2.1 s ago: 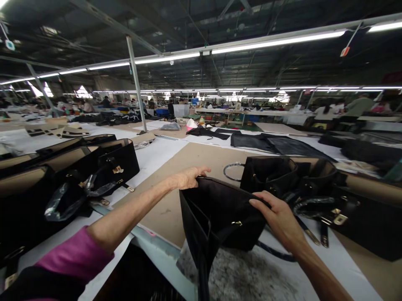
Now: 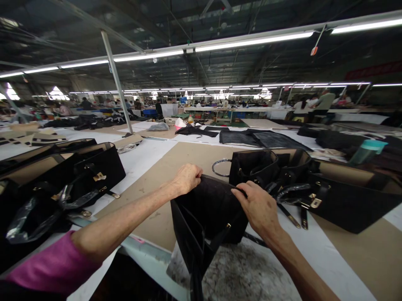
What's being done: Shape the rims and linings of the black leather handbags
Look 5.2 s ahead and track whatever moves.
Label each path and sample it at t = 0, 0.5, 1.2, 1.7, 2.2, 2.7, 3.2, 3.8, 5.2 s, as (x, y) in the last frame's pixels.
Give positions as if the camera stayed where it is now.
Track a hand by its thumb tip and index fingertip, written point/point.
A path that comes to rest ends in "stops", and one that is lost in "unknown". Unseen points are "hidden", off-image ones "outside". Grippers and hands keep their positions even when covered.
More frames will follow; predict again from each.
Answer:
black leather handbag: (206, 219) (205, 220) (203, 220) (202, 224) (199, 228) (197, 228) (195, 232) (195, 233) (199, 229)
right hand: (236, 190)/(236, 191) (219, 181)/(222, 187) (211, 180)/(216, 184) (230, 201)/(236, 183) (222, 193)/(228, 189) (222, 186)/(227, 191) (205, 194)/(211, 186) (208, 183)/(213, 190) (214, 182)/(221, 189)

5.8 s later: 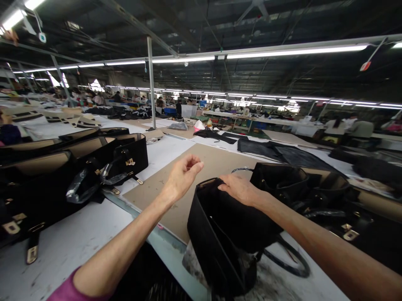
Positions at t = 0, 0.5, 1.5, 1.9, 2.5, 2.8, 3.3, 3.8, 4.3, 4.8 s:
black leather handbag: (227, 230) (260, 262) (246, 253) (243, 251) (249, 252) (247, 251) (248, 247) stops
left hand: (202, 164)/(202, 167) (221, 249)/(199, 204) (211, 220)/(213, 211) (209, 214)/(212, 206) (212, 210)/(217, 206) (216, 211)/(218, 213) (215, 210)/(219, 209) (217, 212)/(217, 213) (233, 205)/(230, 204) (232, 203)/(239, 206)
right hand: (221, 186)/(222, 189) (270, 212)/(273, 220) (235, 214)/(226, 209) (235, 210)/(245, 221) (237, 200)/(244, 209) (240, 198)/(246, 207) (238, 197)/(239, 203) (237, 195)/(241, 203) (239, 195)/(239, 202) (276, 214)/(270, 214)

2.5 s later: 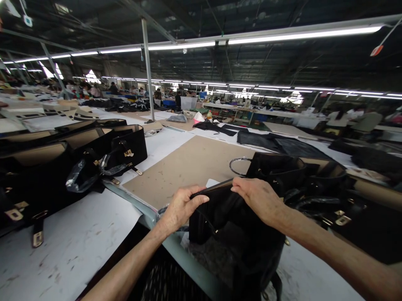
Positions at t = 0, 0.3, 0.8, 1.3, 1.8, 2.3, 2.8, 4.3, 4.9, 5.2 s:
left hand: (207, 196)/(212, 193) (211, 197)/(213, 199) (211, 196)/(215, 195) (212, 198)/(212, 199) (228, 192)/(226, 191) (228, 190)/(235, 192) (223, 193)/(226, 198) (229, 196)/(243, 194) (242, 190)/(239, 194) (244, 189)/(241, 192)
right hand: (233, 187)/(240, 195) (235, 185)/(241, 194) (234, 184)/(235, 190) (233, 182)/(236, 190) (235, 182)/(235, 189) (271, 200)/(265, 200) (265, 200)/(268, 208) (259, 193)/(265, 199) (258, 191)/(266, 199) (257, 190)/(260, 195)

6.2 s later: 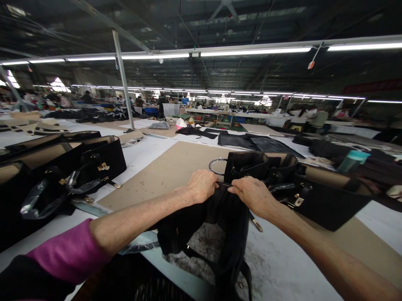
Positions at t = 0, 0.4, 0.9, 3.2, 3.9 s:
black leather handbag: (209, 231) (211, 234) (208, 227) (220, 236) (220, 235)
left hand: (217, 186)/(213, 189) (220, 188)/(217, 190) (192, 192)/(189, 198) (187, 189)/(191, 187) (218, 194)/(233, 193)
right hand: (231, 189)/(237, 195) (226, 188)/(232, 190) (219, 186)/(225, 187) (241, 250)/(240, 257) (252, 219)/(251, 207)

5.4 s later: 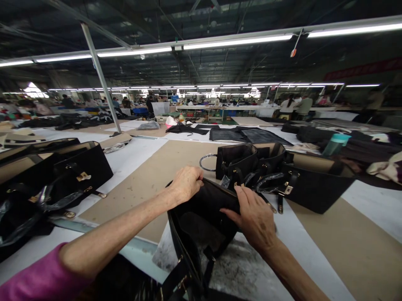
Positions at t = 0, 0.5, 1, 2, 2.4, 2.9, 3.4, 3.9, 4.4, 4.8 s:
black leather handbag: (202, 227) (200, 225) (200, 225) (200, 227) (193, 221) (193, 221) (194, 222) (196, 221) stops
left hand: (201, 183)/(200, 185) (201, 184)/(199, 185) (200, 181)/(200, 183) (199, 179)/(201, 182) (186, 187)/(185, 170) (188, 181)/(189, 183) (189, 181)/(190, 185) (190, 183)/(190, 187) (187, 181)/(186, 189) (186, 179)/(185, 186)
right hand: (225, 208)/(234, 189) (234, 194)/(235, 191) (233, 190)/(232, 187) (217, 182)/(218, 184) (209, 179)/(211, 182) (209, 179)/(209, 180) (208, 179)/(208, 179) (196, 178)/(200, 182) (195, 178)/(200, 182) (191, 178)/(197, 180)

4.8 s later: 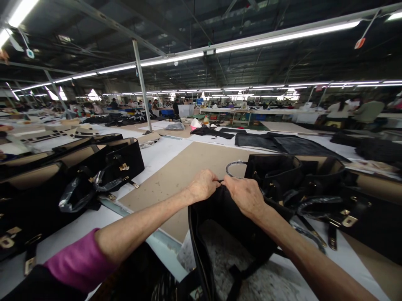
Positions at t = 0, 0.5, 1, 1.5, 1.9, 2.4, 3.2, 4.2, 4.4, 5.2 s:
black leather handbag: (229, 234) (231, 238) (234, 244) (248, 265) (262, 283) (257, 279) (237, 276) (240, 276) (239, 276) (257, 275)
left hand: (219, 185)/(217, 192) (206, 162)/(208, 170) (180, 167)/(184, 173) outside/(171, 222) (189, 245)/(194, 232) (193, 222)/(199, 219) (196, 230)/(200, 217) (194, 222)/(200, 226) (194, 222)/(200, 228) (234, 218)/(232, 219)
right hand: (223, 185)/(229, 188) (212, 190)/(212, 188) (202, 197)/(206, 194) (223, 189)/(233, 190) (256, 205)/(268, 213) unknown

